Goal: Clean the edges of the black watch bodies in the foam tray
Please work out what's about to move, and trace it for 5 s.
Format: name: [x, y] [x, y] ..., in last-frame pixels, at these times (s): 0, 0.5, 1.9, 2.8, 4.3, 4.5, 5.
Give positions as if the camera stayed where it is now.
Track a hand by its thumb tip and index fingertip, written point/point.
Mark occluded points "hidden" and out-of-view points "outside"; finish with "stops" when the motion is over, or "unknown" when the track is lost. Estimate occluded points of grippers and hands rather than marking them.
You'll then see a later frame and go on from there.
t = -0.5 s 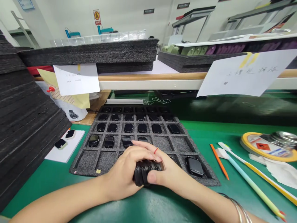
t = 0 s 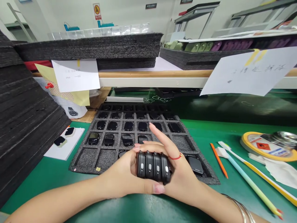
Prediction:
stack of black watch bodies: [153, 167] [154, 166] [155, 168] [144, 163] [144, 162] [144, 161] [147, 163]
small white wipe: [221, 152] [221, 152] [221, 152] [221, 152] [267, 130] outside [212, 135]
left hand: [171, 194]/[169, 158] [160, 174]/[161, 155] [157, 170]/[159, 153] [162, 174]/[153, 154] [156, 175]/[146, 154] [156, 172]/[146, 153] [160, 177]/[149, 156]
right hand: [138, 179]/[150, 129] [143, 174]/[150, 125] [142, 178]/[152, 127] [135, 175]/[144, 130] [267, 129]/[265, 130] outside [210, 136]/[211, 134]

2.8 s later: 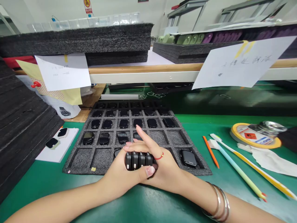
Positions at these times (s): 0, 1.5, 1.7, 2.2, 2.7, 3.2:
small white wipe: [213, 144] [254, 121] [285, 120] [204, 128] [145, 155] [148, 156]
left hand: [157, 171]/[148, 151] [151, 172]/[142, 151] [151, 168]/[142, 150] [155, 173]/[145, 153] stops
right hand: [130, 173]/[137, 127] [253, 119]/[252, 121] [284, 119]/[283, 121] [202, 130]/[203, 128] [151, 156]/[148, 158] [153, 157]/[150, 159]

